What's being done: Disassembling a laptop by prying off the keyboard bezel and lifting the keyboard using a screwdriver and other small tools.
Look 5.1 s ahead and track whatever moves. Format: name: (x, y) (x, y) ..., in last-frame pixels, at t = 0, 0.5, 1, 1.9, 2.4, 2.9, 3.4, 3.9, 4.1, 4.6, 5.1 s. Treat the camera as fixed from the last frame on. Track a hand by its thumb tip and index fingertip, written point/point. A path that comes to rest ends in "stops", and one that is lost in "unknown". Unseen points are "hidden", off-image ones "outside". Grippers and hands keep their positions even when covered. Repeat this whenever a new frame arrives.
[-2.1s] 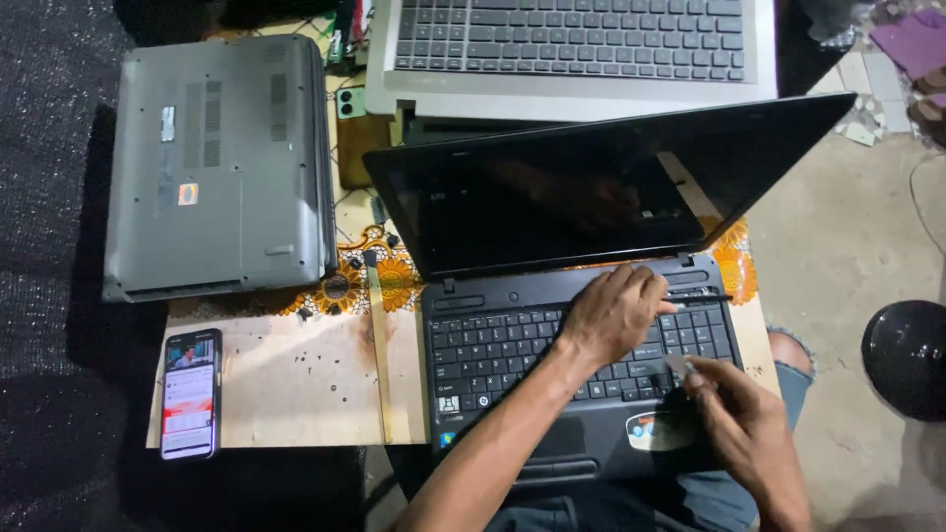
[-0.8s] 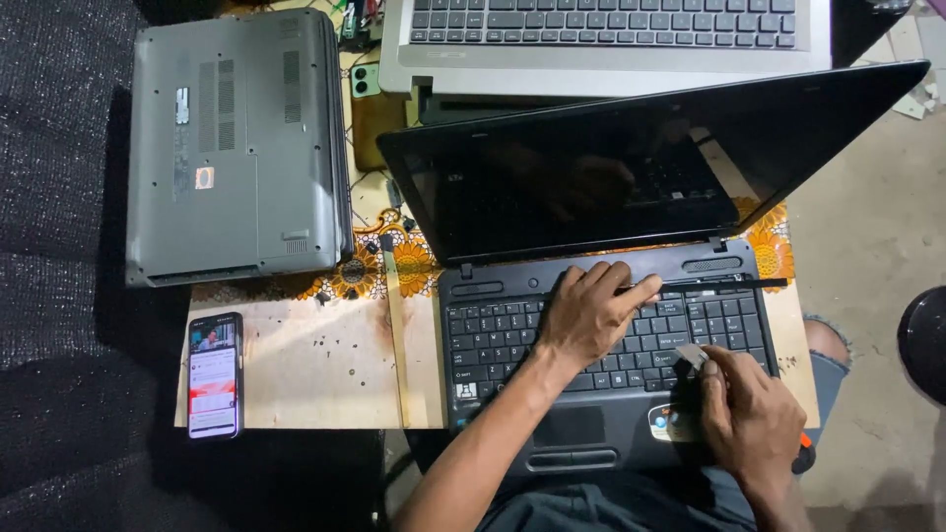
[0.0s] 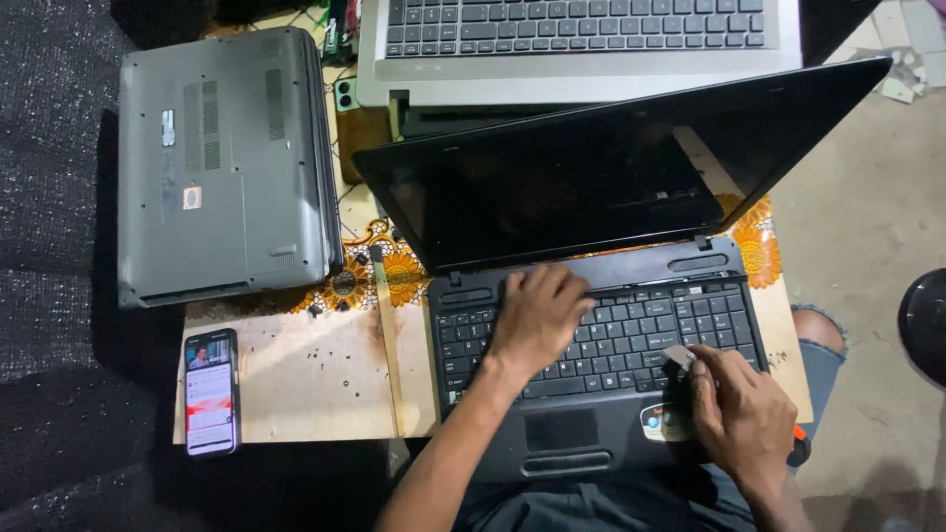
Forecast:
thin black keyboard bezel strip: (594, 294) (595, 294) (590, 295) (544, 285) (167, 134) (212, 135) (210, 183) stops
orange and black utility knife: (735, 405) (732, 405) (732, 405) (737, 403) (718, 392) (695, 413) (584, 413) (377, 381) (319, 405) (296, 392) (295, 391)
left hand: (591, 305)/(585, 290) (584, 301)/(568, 293) (567, 307)/(546, 293) (501, 319)/(502, 298) (170, 235)/(164, 211) (208, 228)/(196, 209) (574, 488)/(554, 415) (383, 425)/(375, 411) (315, 429)/(314, 421) (322, 411)/(298, 408) (266, 399)/(239, 397)
right hand: (700, 369)/(693, 348) (697, 369)/(691, 346) (697, 371)/(690, 350) (699, 372)/(692, 345) (672, 377)/(670, 343) (638, 410)/(625, 372) (621, 380)/(631, 365) (698, 348)/(712, 328) (709, 344)/(725, 319) (701, 346)/(723, 319) (701, 344)/(722, 320)

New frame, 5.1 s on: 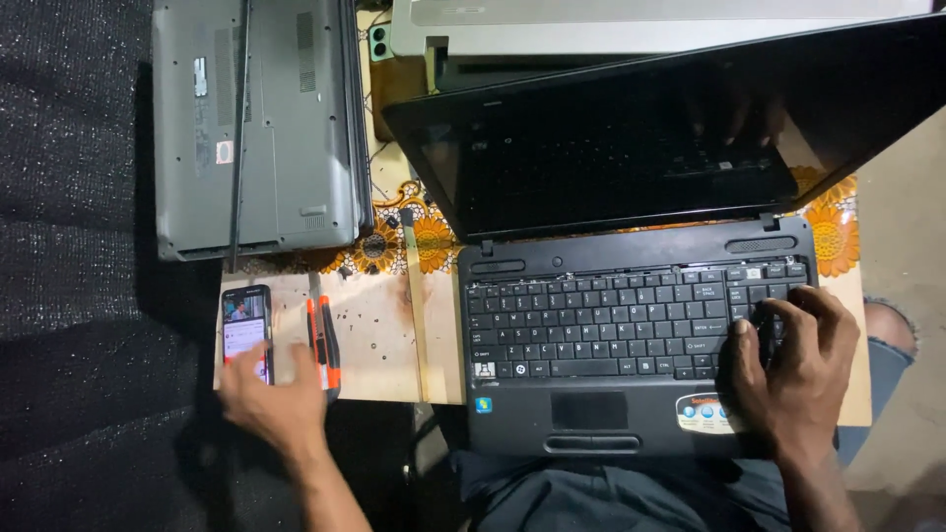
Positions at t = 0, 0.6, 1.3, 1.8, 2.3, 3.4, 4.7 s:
left hand: (294, 348)/(268, 345) (274, 311)/(216, 310) (277, 311)/(226, 317) (274, 319)/(225, 313) (277, 312)/(223, 314) (275, 307)/(221, 313) (418, 375)/(425, 362)
right hand: (746, 324)/(774, 299) (743, 328)/(772, 301) (745, 328)/(774, 300) (746, 328)/(772, 300) (747, 327)/(774, 301) (746, 325)/(775, 299) (843, 281)/(872, 259)

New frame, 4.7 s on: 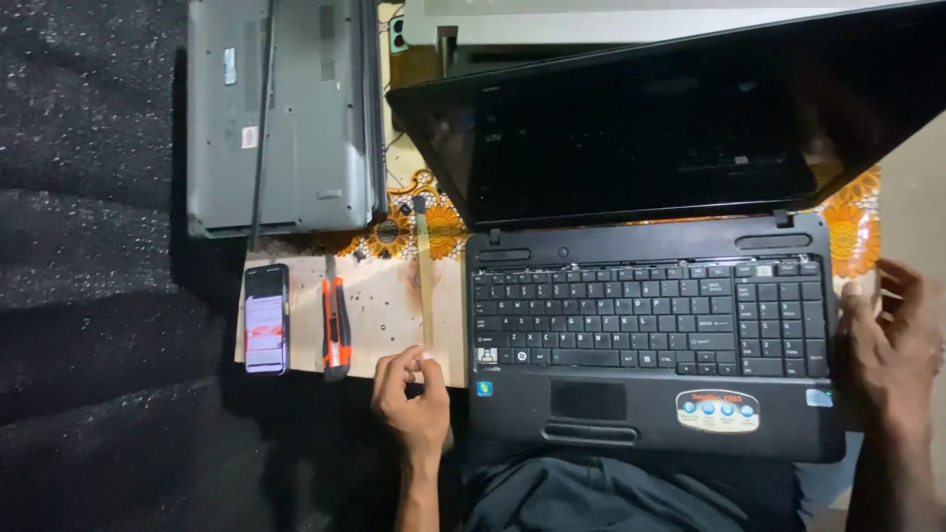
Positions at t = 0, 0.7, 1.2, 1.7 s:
left hand: (417, 361)/(424, 348) (401, 339)/(404, 347) stops
right hand: (850, 285)/(882, 263) (849, 271)/(865, 264) (853, 270)/(864, 261) (854, 265)/(873, 260)

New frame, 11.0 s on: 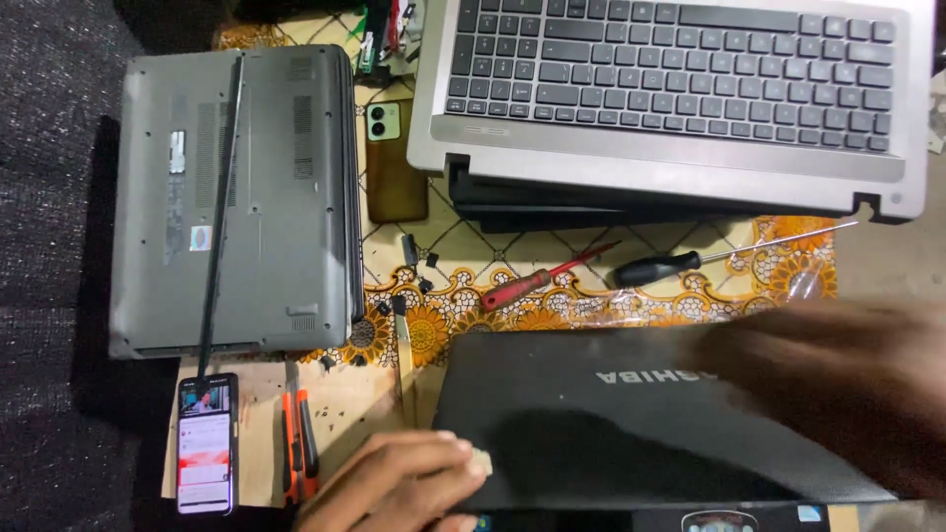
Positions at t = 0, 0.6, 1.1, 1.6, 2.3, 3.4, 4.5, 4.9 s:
black Toshiba laptop: (650, 417) (669, 426) (669, 414) (664, 415) (624, 372) (625, 343) stops
red-handled screwdriver: (544, 276) (538, 287) hidden hidden (891, 391) (901, 342) (828, 403) (821, 390)
left hand: (464, 530)/(489, 475) (487, 528)/(498, 463) (495, 483)/(485, 404) (442, 402)/(488, 372) (434, 367)/(468, 346) (426, 259)/(462, 269) (579, 445)/(554, 371) (577, 445)/(554, 371)
right hand: (732, 416)/(666, 362) (529, 309)/(491, 282) unknown

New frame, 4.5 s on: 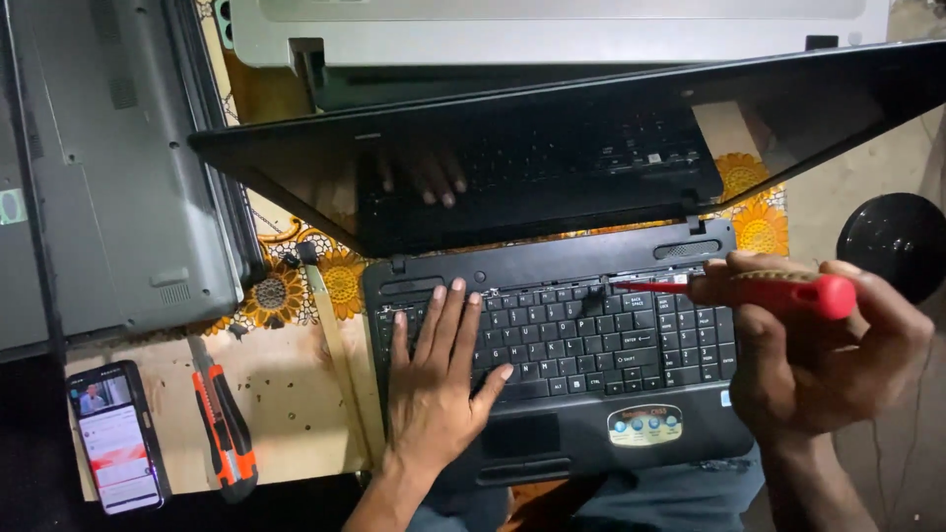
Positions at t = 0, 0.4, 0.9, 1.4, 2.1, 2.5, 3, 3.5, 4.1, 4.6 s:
red-handled screwdriver: (732, 288) (728, 278) (729, 273) (727, 282) (705, 283) (686, 291) (674, 313) (682, 288) (680, 276) (677, 289)
right hand: (754, 307)/(848, 278) (745, 295)/(823, 268) (734, 293)/(824, 262) (744, 300)/(820, 273) (714, 318)/(784, 273) (710, 316)/(738, 273) (747, 371)/(704, 374) (711, 331)/(711, 304) (696, 320)/(719, 295) (710, 350)/(715, 299)

